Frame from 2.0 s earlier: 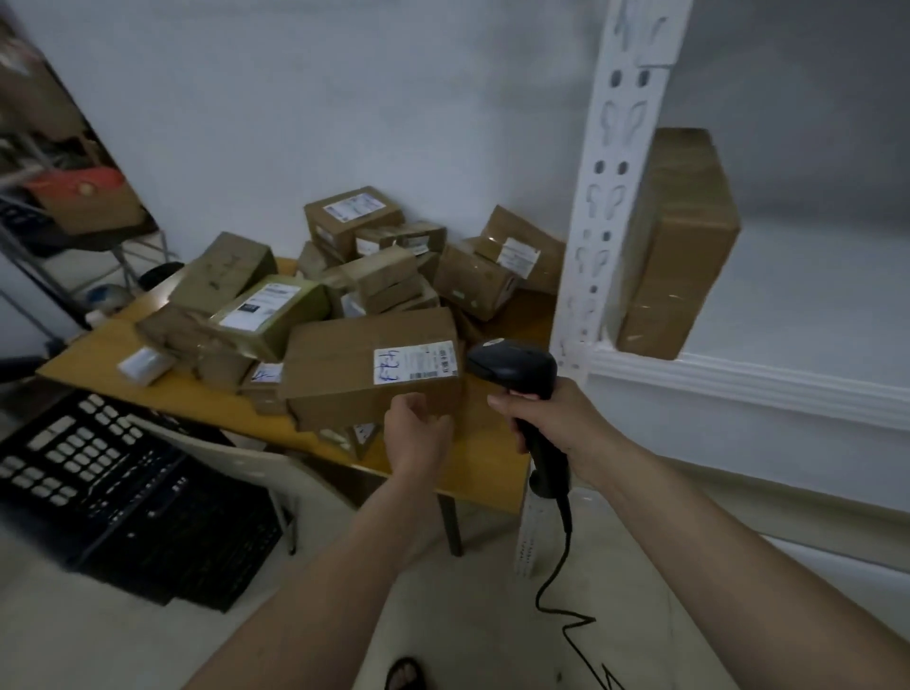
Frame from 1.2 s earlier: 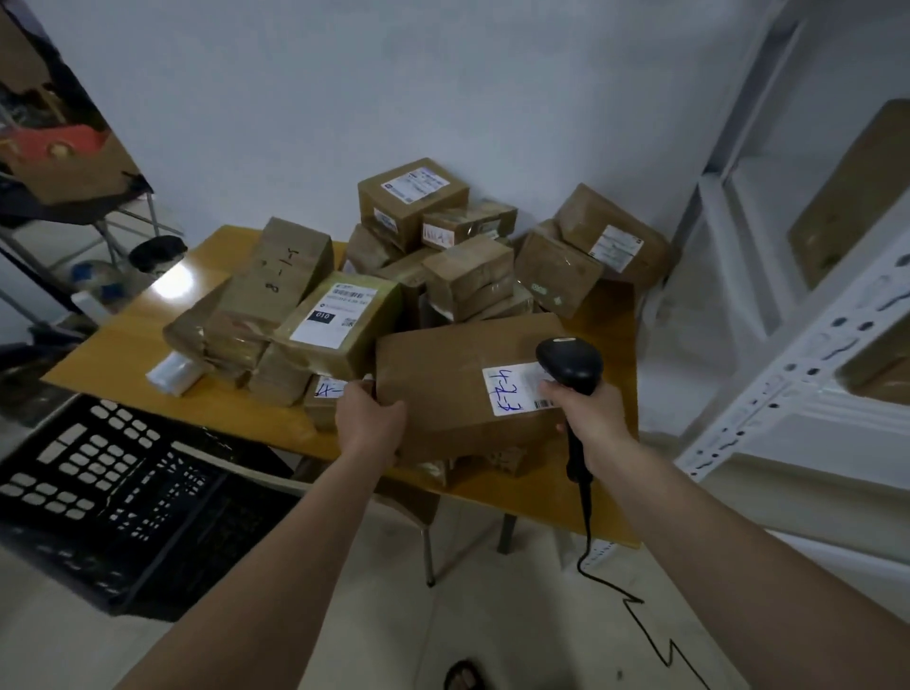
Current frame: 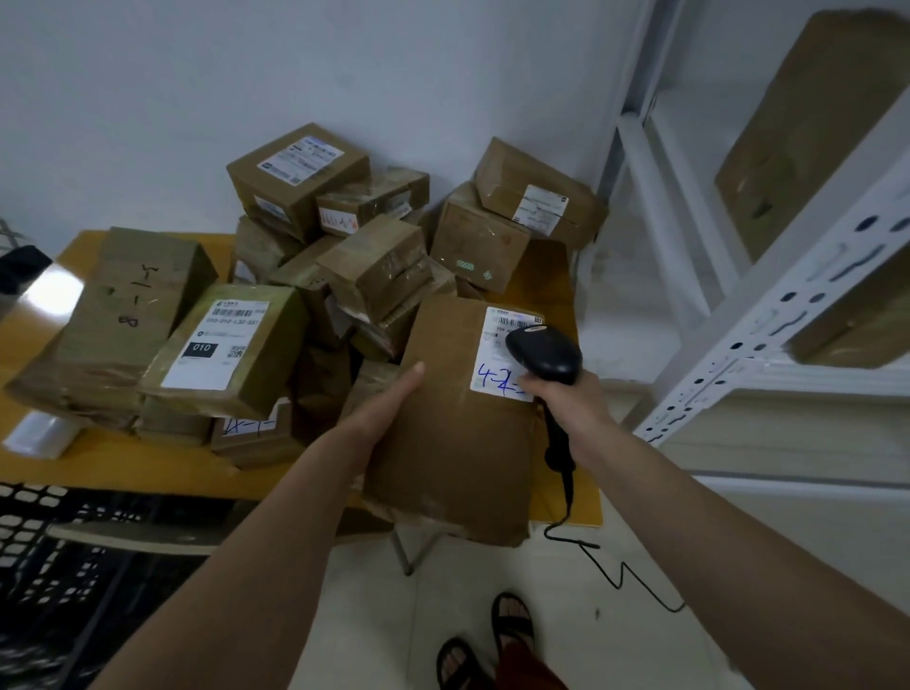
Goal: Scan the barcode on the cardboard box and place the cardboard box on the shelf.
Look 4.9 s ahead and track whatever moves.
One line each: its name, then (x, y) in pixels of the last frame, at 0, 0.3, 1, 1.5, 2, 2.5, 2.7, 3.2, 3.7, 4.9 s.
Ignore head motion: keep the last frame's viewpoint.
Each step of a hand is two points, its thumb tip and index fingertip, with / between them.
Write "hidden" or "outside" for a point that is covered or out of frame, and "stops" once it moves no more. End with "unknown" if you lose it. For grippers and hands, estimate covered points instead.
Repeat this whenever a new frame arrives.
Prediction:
black corded barcode scanner: (549, 370) (568, 347) (508, 276) (523, 251) (540, 307) (674, 489) (886, 626) outside outside outside
large cardboard box with blue writing on its label: (458, 420) (491, 413) (383, 324) (376, 312) (412, 359) (512, 520) (619, 598) outside outside outside
left hand: (433, 362)/(414, 395) (455, 378)/(453, 389) (365, 335)/(327, 303) (367, 328)/(330, 295) (389, 359)/(348, 335) (478, 559)/(456, 473) (601, 644)/(553, 537) outside outside outside
right hand: (513, 379)/(528, 367) (531, 356)/(546, 344) (456, 279)/(478, 307) (471, 257)/(482, 283) (491, 311)/(500, 302) (609, 490)/(622, 468) (795, 614)/(802, 604) outside outside outside

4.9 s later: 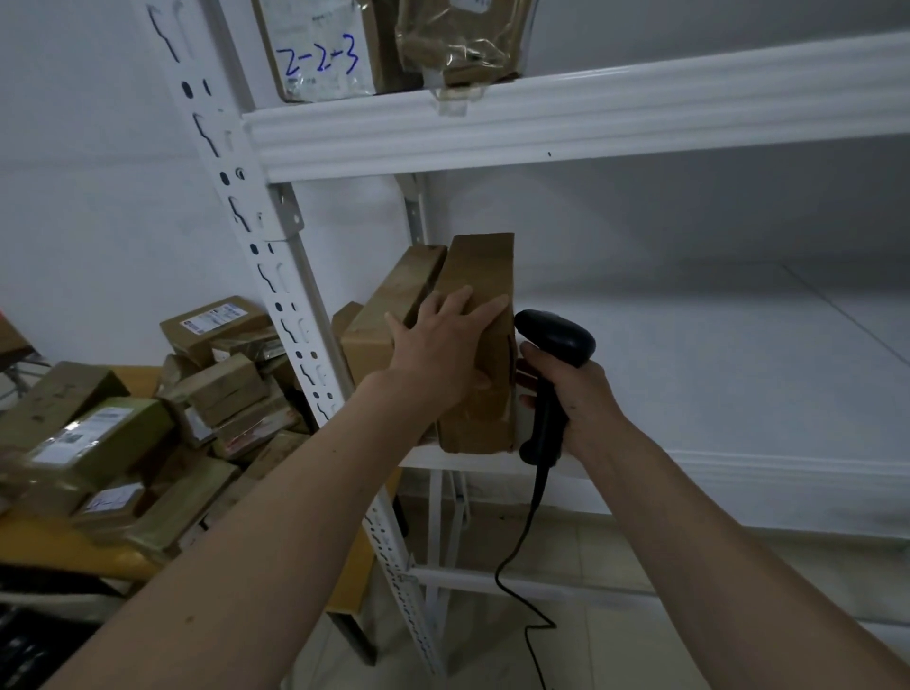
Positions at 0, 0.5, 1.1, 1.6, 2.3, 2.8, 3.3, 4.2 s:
black corded barcode scanner: (553, 363) (545, 375) (362, 470) (124, 563) (189, 513) (270, 487) (305, 477) (254, 397)
large cardboard box with blue writing on its label: (479, 341) (472, 339) (514, 270) stops
medium taped cardboard box with white label: (270, 460) (270, 460) (270, 460) (270, 460) (270, 460) (271, 482) (299, 490) (242, 451)
left hand: (490, 377)/(506, 290) (470, 374)/(485, 292) (272, 442)/(293, 437) (25, 588)/(39, 568) (106, 590)/(118, 540) (232, 512)/(231, 480) (252, 489)/(261, 487) (159, 484)/(193, 458)
right hand: (518, 347)/(528, 346) (509, 360)/(517, 358) (317, 468)/(327, 465) (85, 572)/(99, 566) (155, 518)/(169, 521) (245, 484)/(255, 490) (282, 473)/(291, 480) (216, 403)/(255, 390)

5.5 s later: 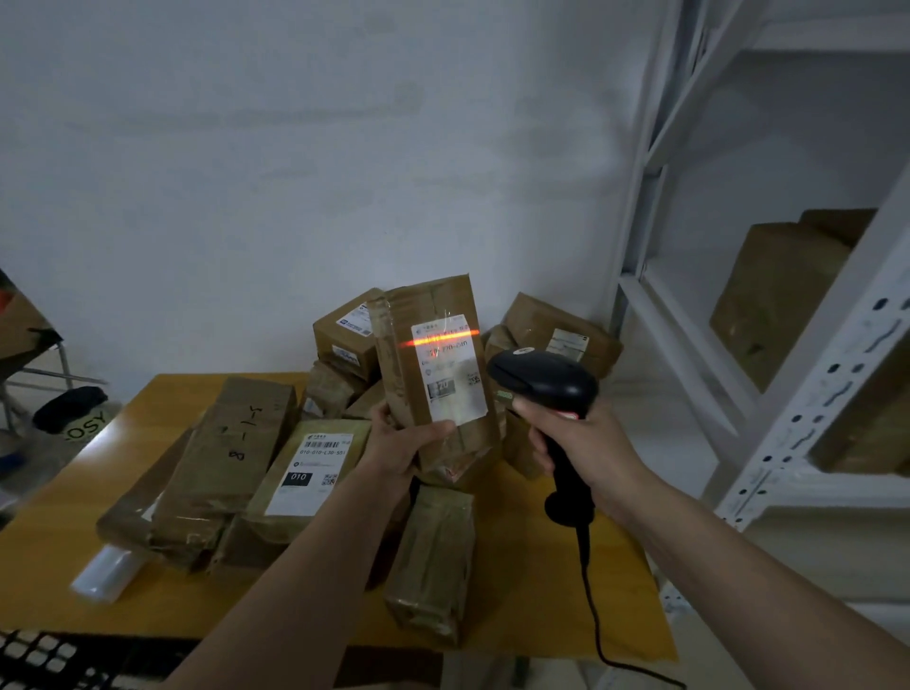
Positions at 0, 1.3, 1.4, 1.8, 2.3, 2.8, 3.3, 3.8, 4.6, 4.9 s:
black corded barcode scanner: (555, 401) outside outside hidden hidden hidden hidden outside outside outside
medium taped cardboard box with white label: (435, 373) outside outside outside hidden hidden outside outside outside outside
left hand: (453, 432)/(413, 394) outside outside outside unknown
right hand: (516, 406)/(524, 436) outside outside unknown

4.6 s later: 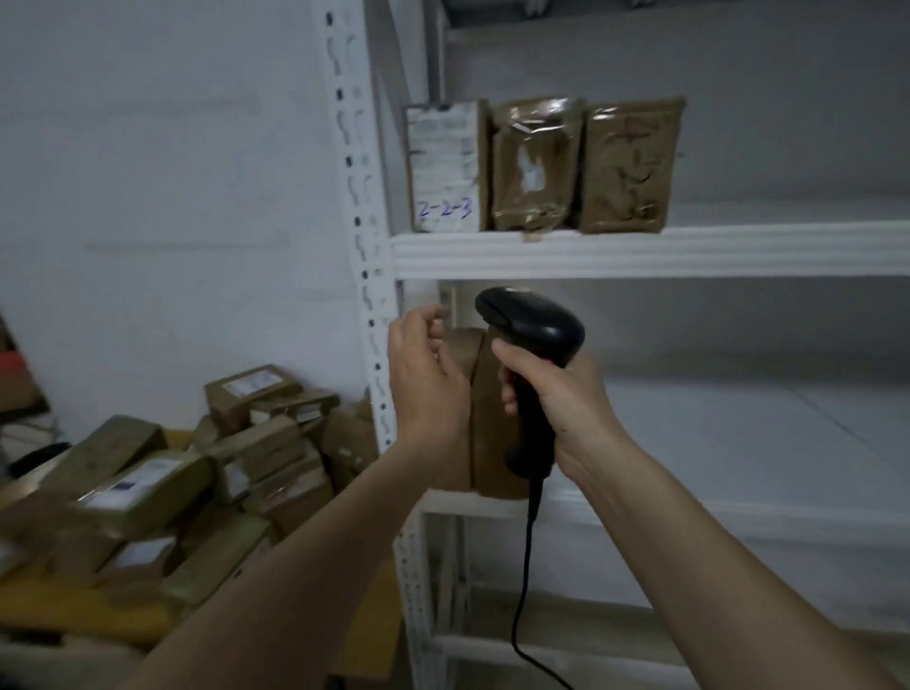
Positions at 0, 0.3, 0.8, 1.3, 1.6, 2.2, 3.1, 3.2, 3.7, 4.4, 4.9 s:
black corded barcode scanner: (532, 349) (355, 463) (254, 529) (273, 459) (284, 447) (315, 442) (313, 403) (311, 403) (261, 400) (249, 408) (272, 433)
small cardboard box with 070 label: (259, 451) (259, 451) (259, 451) (259, 451) (258, 446) (280, 442) (298, 442) (292, 441) (258, 410) (256, 412) (263, 451)
left hand: (433, 348)/(447, 313) (273, 479)/(287, 463) (178, 582)/(177, 556) (217, 497)/(214, 477) (240, 467)/(219, 446) (262, 441)/(250, 435) (258, 436)/(275, 433) (252, 417)/(279, 429) (250, 425)/(254, 410) (247, 426)/(240, 408) (250, 467)/(256, 444)
right hand: (491, 348)/(495, 361) (316, 467)/(323, 476) (219, 532)/(230, 535) (248, 459)/(255, 462) (264, 449)/(267, 452) (293, 435)/(302, 443) (283, 414)/(302, 402) (283, 413)/(300, 402) (246, 402)/(244, 421) (233, 415)/(224, 424) (248, 433)/(256, 457)

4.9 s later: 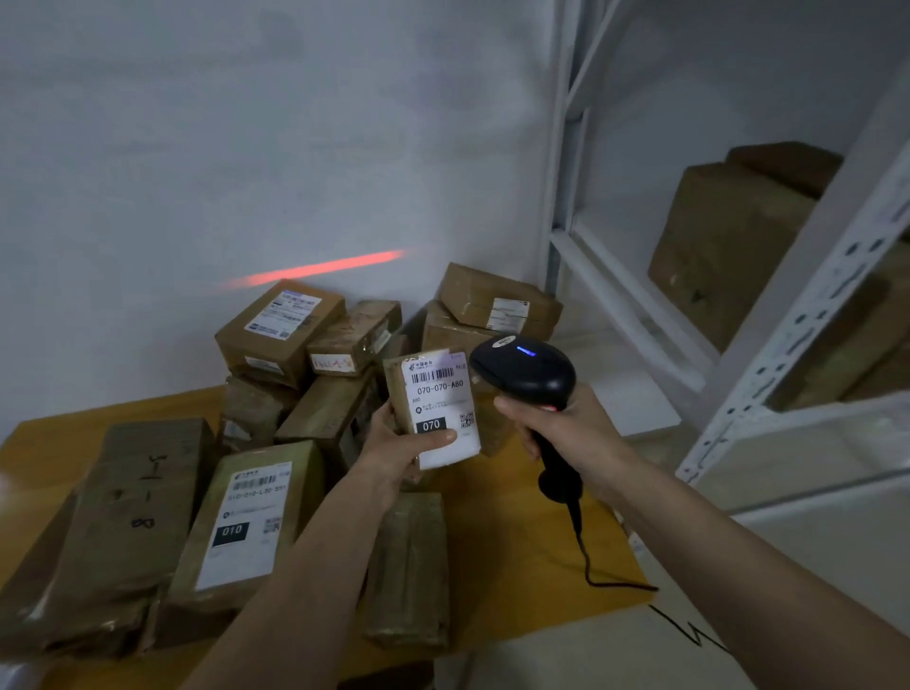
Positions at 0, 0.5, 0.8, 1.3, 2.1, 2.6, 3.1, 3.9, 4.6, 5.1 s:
black corded barcode scanner: (535, 391) (842, 467) outside outside hidden outside outside outside outside (724, 453)
small cardboard box with 070 label: (432, 408) (661, 518) (895, 558) outside hidden outside outside outside hidden hidden
left hand: (459, 441)/(424, 402) (684, 576)/(612, 488) outside/(802, 518) outside unknown
right hand: (498, 403)/(514, 432) (770, 466)/(811, 518) outside outside unknown

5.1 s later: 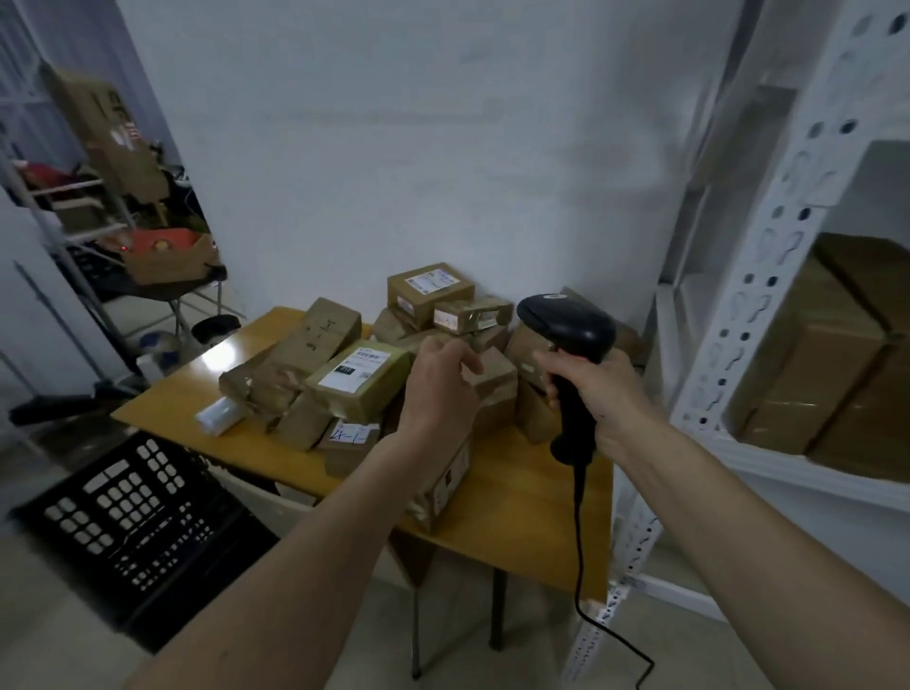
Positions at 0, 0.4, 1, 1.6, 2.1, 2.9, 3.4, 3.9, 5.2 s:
black corded barcode scanner: (570, 349) (521, 357) (478, 363) (438, 369) (442, 374) (433, 378) (439, 374) (511, 401) outside
yellow-taped box with 010 label: (360, 377) (360, 377) (357, 387) (374, 403) (432, 415) (429, 364) (430, 367) (506, 425) outside
left hand: (463, 376)/(479, 369) (441, 364)/(446, 368) (381, 372)/(349, 359) (348, 379)/(341, 398) (386, 415)/(390, 411) (397, 378)/(393, 364) (398, 382)/(392, 366) (445, 423)/(461, 408) outside
right hand: (529, 356)/(536, 362) (489, 363)/(495, 365) (451, 367)/(457, 371) (413, 371)/(419, 373) (411, 372)/(425, 371) (411, 380)/(413, 388) (413, 376)/(415, 384) (483, 389)/(503, 385) outside

